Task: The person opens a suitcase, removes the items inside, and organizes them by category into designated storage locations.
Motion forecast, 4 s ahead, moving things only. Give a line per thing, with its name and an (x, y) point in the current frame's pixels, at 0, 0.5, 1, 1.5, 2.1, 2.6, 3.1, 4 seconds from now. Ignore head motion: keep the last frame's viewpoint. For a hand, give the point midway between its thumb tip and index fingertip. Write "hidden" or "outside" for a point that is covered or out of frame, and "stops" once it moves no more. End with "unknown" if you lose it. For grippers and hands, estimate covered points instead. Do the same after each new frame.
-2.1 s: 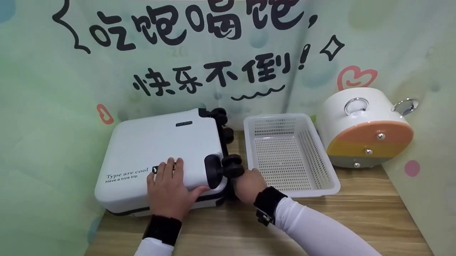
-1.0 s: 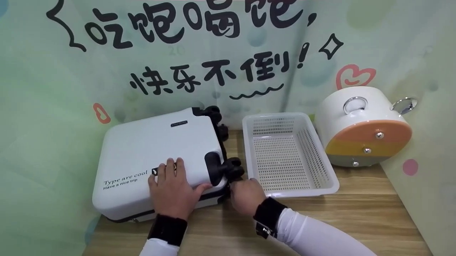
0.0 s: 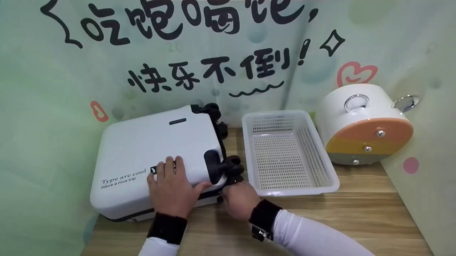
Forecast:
left hand: (193, 166) (193, 166) (193, 166) (193, 166) (206, 161) (219, 161) (218, 165) (189, 186)
right hand: (225, 193) (223, 193) (214, 197) (210, 197) (259, 160) (265, 156) stops

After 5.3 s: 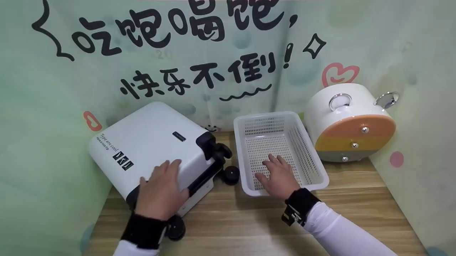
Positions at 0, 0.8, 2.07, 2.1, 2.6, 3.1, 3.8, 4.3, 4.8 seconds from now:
white hard-shell suitcase: (157, 153) (153, 156) (168, 158) (168, 158) (169, 158) (171, 157) (170, 156) (166, 149) (155, 145)
left hand: (181, 169) (215, 141) (212, 171) (212, 168) (209, 165) (212, 168) (209, 168) (195, 153) (167, 136)

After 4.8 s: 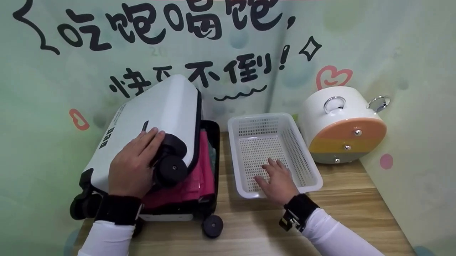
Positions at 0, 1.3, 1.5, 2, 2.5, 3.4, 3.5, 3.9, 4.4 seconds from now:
white hard-shell suitcase: (148, 146) (144, 146) (143, 146) (145, 146) (141, 150) (127, 150) (125, 149) (121, 150) (118, 151)
left hand: (161, 136) (124, 137) (119, 140) (120, 141) (115, 144) (77, 160) (69, 163) (53, 176) (39, 187)

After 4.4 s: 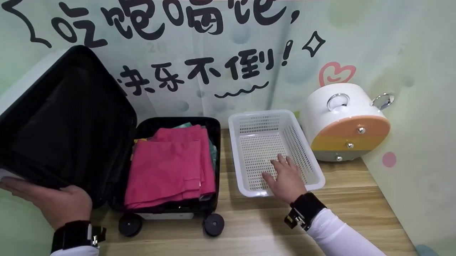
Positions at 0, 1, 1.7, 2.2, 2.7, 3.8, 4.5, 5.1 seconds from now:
left hand: (34, 182) (34, 189) (81, 172) (130, 157) (141, 157) (140, 168) (142, 161) (145, 155)
right hand: (267, 162) (265, 164) (261, 163) (236, 157) (201, 157) (192, 156) (192, 154) (190, 153)

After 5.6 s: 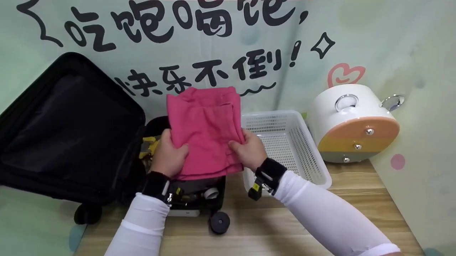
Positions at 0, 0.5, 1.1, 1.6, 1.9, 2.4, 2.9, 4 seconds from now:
folded pink garment: (205, 133) (268, 136) (276, 154) (275, 156) stops
gray and yellow camouflage garment: (151, 151) (151, 151) (151, 151) (151, 151) (151, 151) (151, 151) (151, 151) (177, 162)
left hand: (182, 134) (243, 134) (257, 151) (259, 159) (260, 160) (260, 161) (256, 155) (150, 154)
right hand: (229, 133) (289, 135) (294, 153) (295, 149) (293, 152) (294, 155) (290, 159) (212, 150)

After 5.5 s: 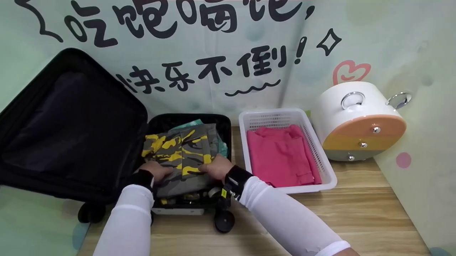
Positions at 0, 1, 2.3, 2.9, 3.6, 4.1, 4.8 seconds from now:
gray and yellow camouflage garment: (182, 158) (182, 158) (182, 159) (185, 160) (187, 142) (223, 121) (279, 138)
left hand: (163, 163) (161, 157) (160, 154) (161, 153) (161, 132) (198, 111) (255, 128)
right hand: (206, 157) (207, 152) (198, 150) (202, 148) (209, 134) (251, 116) (305, 132)

